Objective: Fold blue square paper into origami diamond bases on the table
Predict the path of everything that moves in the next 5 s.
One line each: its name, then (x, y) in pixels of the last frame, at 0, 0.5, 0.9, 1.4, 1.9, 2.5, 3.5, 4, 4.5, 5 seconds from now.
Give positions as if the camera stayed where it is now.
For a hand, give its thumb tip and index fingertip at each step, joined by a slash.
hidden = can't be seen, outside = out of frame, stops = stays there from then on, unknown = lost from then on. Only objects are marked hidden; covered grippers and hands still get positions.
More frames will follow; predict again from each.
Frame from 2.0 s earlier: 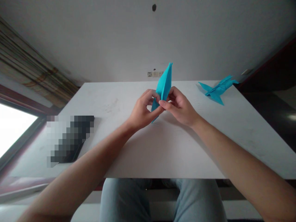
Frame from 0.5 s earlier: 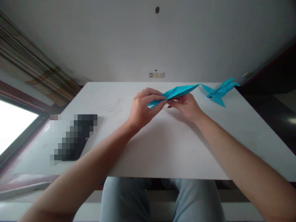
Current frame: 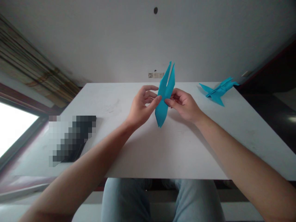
blue origami paper crane: (164, 96) (164, 101) (167, 102) (168, 100) (170, 100) (164, 98) (160, 98) (164, 98) (161, 98) (160, 97)
left hand: (163, 97)/(157, 91) (159, 94)/(160, 94) (162, 97)/(162, 93) (164, 98)/(163, 92) (163, 99)/(163, 93) (166, 99)/(157, 103) (164, 99)/(159, 87) (165, 102)/(160, 100) (163, 96)/(153, 96) (163, 101)/(155, 85)
right hand: (162, 101)/(164, 98) (166, 95)/(164, 93) (168, 97)/(163, 91) (170, 93)/(162, 90) (170, 95)/(164, 91) (163, 99)/(168, 99) (159, 110)/(160, 94) (161, 104)/(166, 100) stops

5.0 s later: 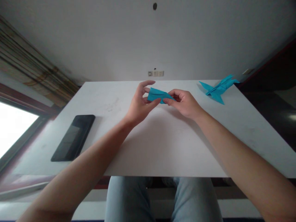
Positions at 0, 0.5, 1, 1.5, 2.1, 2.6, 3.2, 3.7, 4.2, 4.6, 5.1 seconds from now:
blue origami paper crane: (159, 96) (164, 95) (167, 91) (166, 87) (164, 91) (162, 91) (163, 92) (162, 92) (164, 97) (166, 100) (166, 102)
left hand: (162, 100)/(154, 83) (161, 96)/(154, 94) (163, 97)/(155, 95) (168, 104)/(159, 98) (166, 100)/(159, 100) (164, 97)/(153, 92) (159, 91)/(158, 96) (164, 96)/(154, 93) (165, 101)/(158, 99) (164, 102)/(160, 100) (163, 103)/(160, 102)
right hand: (160, 101)/(165, 101) (169, 88)/(171, 85) (161, 104)/(164, 92) (164, 98)/(167, 88) (162, 99)/(168, 98) (162, 100)/(167, 87) (165, 94)/(165, 96) (161, 101)/(167, 87) (163, 99)/(168, 85) (168, 93)/(172, 86) (175, 84)/(175, 92)

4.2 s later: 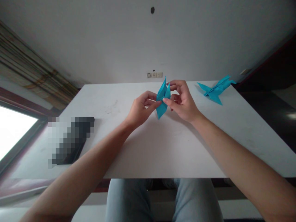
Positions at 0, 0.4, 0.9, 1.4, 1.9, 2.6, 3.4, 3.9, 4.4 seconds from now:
blue origami paper crane: (163, 99) (164, 101) (164, 104) (169, 108) (162, 101) (161, 102) (161, 114) (162, 110) (164, 113)
left hand: (164, 103)/(157, 101) (162, 104)/(159, 102) (162, 105)/(159, 103) (167, 114)/(163, 101) (161, 103)/(156, 99) (163, 100)/(154, 99) (160, 96)/(149, 91) (166, 102)/(158, 102) (170, 107)/(164, 110)
right hand: (161, 101)/(166, 87) (167, 95)/(170, 88) (172, 86)/(174, 94) (168, 87)/(173, 92) (166, 93)/(167, 99) (159, 103)/(161, 102) (158, 111)/(161, 111) (158, 108)/(163, 108) (167, 101)/(168, 96)

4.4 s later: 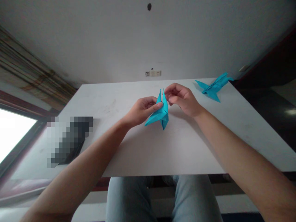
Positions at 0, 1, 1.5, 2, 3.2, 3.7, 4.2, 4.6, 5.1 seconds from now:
blue origami paper crane: (161, 111) (159, 108) (159, 100) (162, 99) (188, 96) (188, 96) (188, 96) (188, 96) hidden
left hand: (167, 105)/(161, 108) (164, 101)/(157, 101) (162, 98)/(155, 101) (151, 90)/(151, 94) (152, 105)/(152, 106) (137, 167)/(117, 176) (138, 217)/outside (143, 210)/(137, 218) outside
right hand: (165, 99)/(165, 93) (161, 96)/(167, 92) (174, 81)/(173, 81) (167, 89)/(171, 91) unknown

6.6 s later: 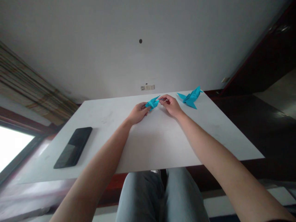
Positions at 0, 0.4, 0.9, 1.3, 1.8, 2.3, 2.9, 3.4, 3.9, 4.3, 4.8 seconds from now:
right hand: (157, 100)/(158, 100) (160, 96)/(160, 103) (159, 97)/(163, 102) (153, 117)/(156, 99) (154, 105)/(157, 104) (155, 107)/(158, 104) (153, 108)/(157, 105) (154, 107)/(159, 106) (154, 105)/(159, 104) (154, 106)/(158, 102) (153, 107)/(155, 98)

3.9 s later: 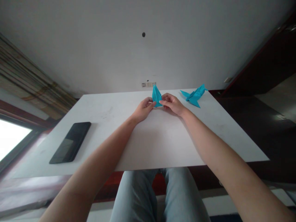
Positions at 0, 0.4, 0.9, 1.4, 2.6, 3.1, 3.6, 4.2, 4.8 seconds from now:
blue origami paper crane: (157, 97) (155, 98) (154, 99) (155, 99) (156, 103) (159, 101) (159, 95) (157, 100) (155, 105)
left hand: (159, 102)/(155, 103) (159, 103)/(154, 101) (158, 103)/(153, 100) (154, 96)/(154, 102) (157, 104)/(155, 102) (157, 104)/(156, 103) (159, 98)/(155, 100) (158, 98)/(151, 95) (160, 104)/(152, 100)
right hand: (158, 102)/(162, 101) (157, 103)/(160, 99) (156, 104)/(158, 95) (155, 107)/(157, 103) (157, 102)/(161, 95) (159, 98)/(164, 99) (159, 95)/(162, 95) (156, 100)/(161, 97) (155, 100)/(159, 103)

